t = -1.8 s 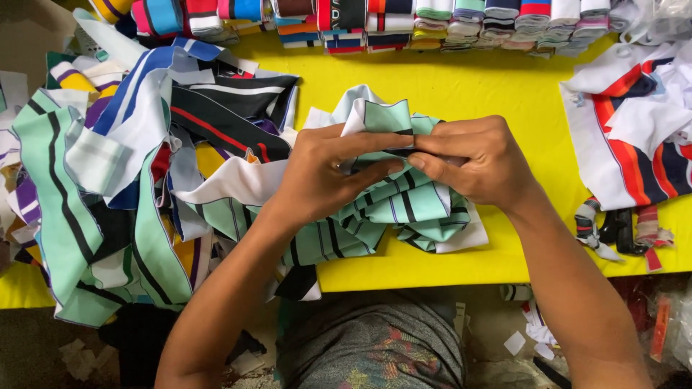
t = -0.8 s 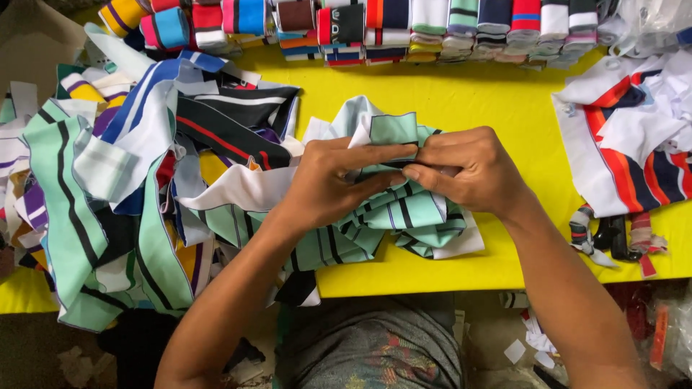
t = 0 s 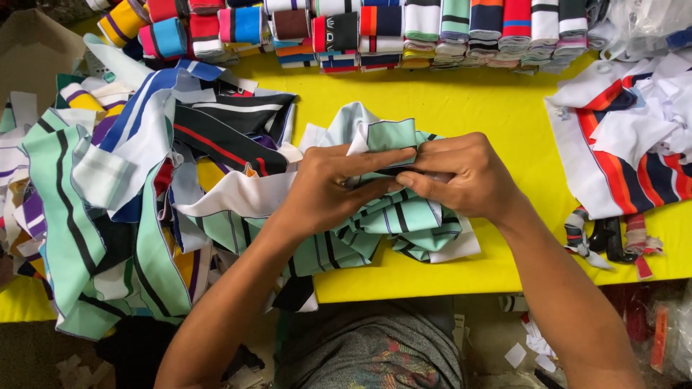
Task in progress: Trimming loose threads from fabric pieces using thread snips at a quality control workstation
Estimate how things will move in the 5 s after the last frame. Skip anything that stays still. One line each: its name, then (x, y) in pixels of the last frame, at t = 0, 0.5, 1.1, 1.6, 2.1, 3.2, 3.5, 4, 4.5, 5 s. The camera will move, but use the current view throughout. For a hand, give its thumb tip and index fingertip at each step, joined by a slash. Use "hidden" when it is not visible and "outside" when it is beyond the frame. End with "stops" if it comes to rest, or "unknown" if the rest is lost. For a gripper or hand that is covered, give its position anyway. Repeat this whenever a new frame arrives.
black thread snips with white-wrapped handle: (414, 173) (414, 172) (417, 171) (421, 160) (417, 161) (413, 161) (416, 162) (414, 162) stops
narrow mint and white fabric strip: (387, 136) (389, 135) (390, 132) (353, 125) (342, 129) (346, 131) (340, 135) (340, 134) (349, 127) (349, 127)
left hand: (394, 186)/(405, 153) (394, 182)/(405, 150) (397, 184)/(411, 149) (362, 165)/(388, 123) (371, 156)/(382, 146) (369, 166)/(381, 142) (367, 162)/(379, 149) (368, 168)/(376, 150) (368, 169)/(380, 150) (371, 170)/(383, 146)
right hand: (406, 177)/(397, 180) (405, 175)/(397, 181) (403, 174)/(395, 172) (411, 163)/(396, 155) (411, 164)/(394, 153) (411, 165)/(394, 154) (411, 164)/(393, 153) (411, 166)/(393, 156) stops

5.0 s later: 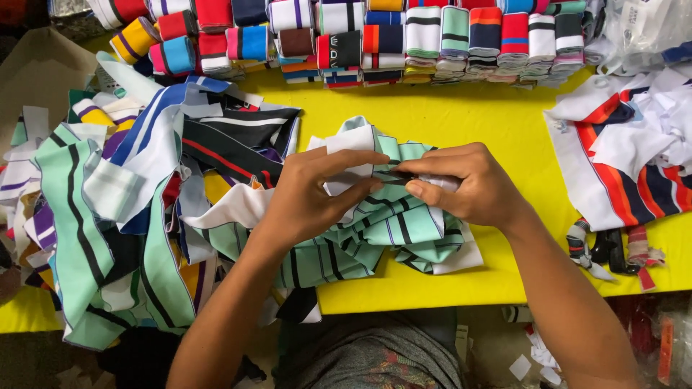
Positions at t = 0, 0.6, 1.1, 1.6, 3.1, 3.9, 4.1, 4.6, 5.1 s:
black thread snips with white-wrapped handle: (415, 178) (415, 179) (415, 180) (416, 181) (401, 189) (396, 194) stops
narrow mint and white fabric strip: (355, 143) (363, 145) (366, 148) (367, 148) (386, 156) (394, 161) stops
left hand: (376, 184)/(388, 161) (380, 187)/(392, 164) (383, 189)/(398, 166) (384, 189)/(400, 166) (371, 202)/(405, 166) (372, 207)/(411, 166) (372, 208)/(409, 165) (373, 210)/(410, 163) (378, 214)/(414, 164)
right hand: (411, 183)/(394, 168) (406, 182)/(391, 171) (405, 180)/(392, 172) (402, 181)/(387, 172) (405, 189)/(399, 195) (400, 197)/(403, 205) (404, 196)/(409, 207) (403, 193)/(415, 208) (402, 197)/(419, 212)

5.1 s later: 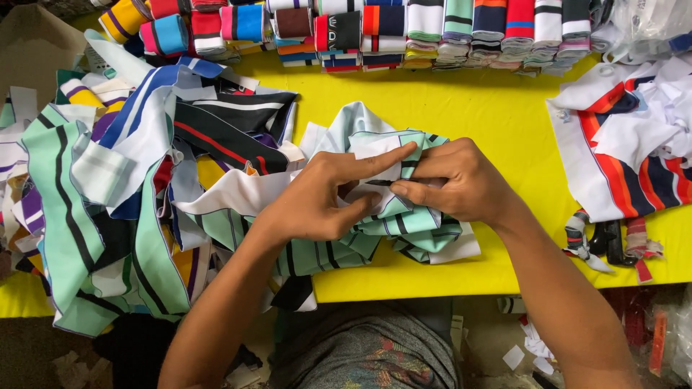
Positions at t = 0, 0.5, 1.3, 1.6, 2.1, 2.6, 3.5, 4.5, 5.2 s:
black thread snips with white-wrapped handle: (394, 183) (395, 183) (401, 178) (397, 180) (423, 173) (445, 125) (424, 116) hidden hidden
narrow mint and white fabric strip: (391, 146) (392, 146) (392, 142) (390, 143) (366, 128) (351, 110) (375, 141) (393, 130) (440, 127)
left hand: (374, 201)/(413, 150) (380, 201)/(417, 143) (377, 204)/(414, 143) (379, 202)/(414, 141) (368, 180)/(390, 124) (295, 118)/(269, 54) (378, 156)/(388, 107) (354, 133)/(367, 121) (382, 165)/(392, 121)
right hand: (399, 185)/(416, 200) (399, 186)/(417, 201) (400, 184)/(421, 195) (399, 186)/(411, 194) (414, 185)/(399, 171) (434, 134)/(441, 110) (405, 151)/(401, 148) (427, 150)/(426, 105) (441, 126)/(443, 132)

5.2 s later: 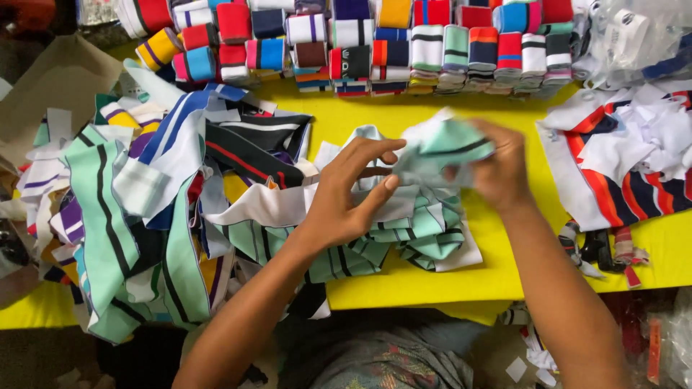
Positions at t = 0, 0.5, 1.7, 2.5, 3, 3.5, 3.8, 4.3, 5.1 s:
black thread snips with white-wrapped handle: hidden (429, 136) (429, 136) hidden hidden hidden hidden (455, 157) (454, 152)
large mint striped fabric panel: (373, 227) (373, 217) (366, 204) (569, 242) (600, 209) (623, 185) (603, 177) stops
narrow mint and white fabric strip: (443, 146) (462, 125) (445, 151) (445, 151) (445, 151) (445, 151) (445, 151) (434, 179) (385, 150)
left hand: (395, 179)/(403, 140) (402, 206)/(403, 190) (337, 167)/(354, 146) (510, 270)/(523, 184) unknown
right hand: (445, 145)/(447, 150) (496, 129)/(474, 97) (397, 242)/(385, 203) (635, 244)/(640, 231) unknown

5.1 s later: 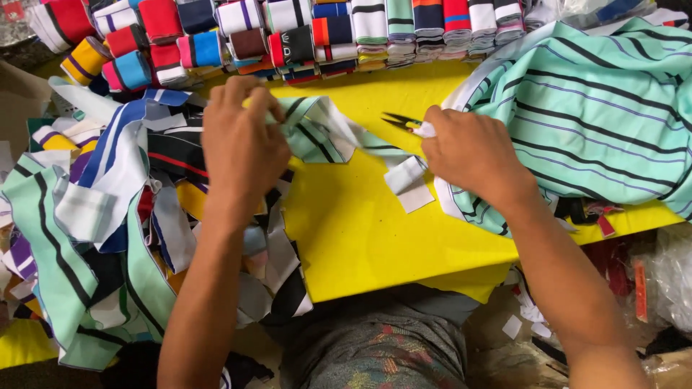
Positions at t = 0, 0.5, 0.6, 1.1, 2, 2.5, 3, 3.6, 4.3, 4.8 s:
black thread snips with white-wrapped handle: (413, 125) (451, 107) (438, 111) (370, 126) (395, 125) (398, 116) (392, 106) (376, 138) stops
narrow mint and white fabric strip: (335, 135) (328, 134) (329, 135) (317, 127) (337, 149) (335, 141) (329, 129) (316, 131) (313, 125) (314, 125)
left hand: (270, 129)/(277, 123) (399, 193)/(402, 188) (391, 186)/(394, 180) (338, 131)/(352, 146) (358, 158)/(340, 138) (374, 173)/(382, 166) (360, 155)/(365, 140) (345, 148)/(350, 127) (352, 156)/(360, 134) (355, 157)/(363, 131)
right hand: (433, 142)/(430, 129) (449, 125)/(434, 122) (444, 122)/(430, 121) (348, 148)/(346, 135) (366, 127)/(365, 130) (368, 116)/(369, 119) (399, 108)/(375, 105) (378, 143)/(363, 145) (378, 147)/(364, 150) (375, 146)/(361, 151)

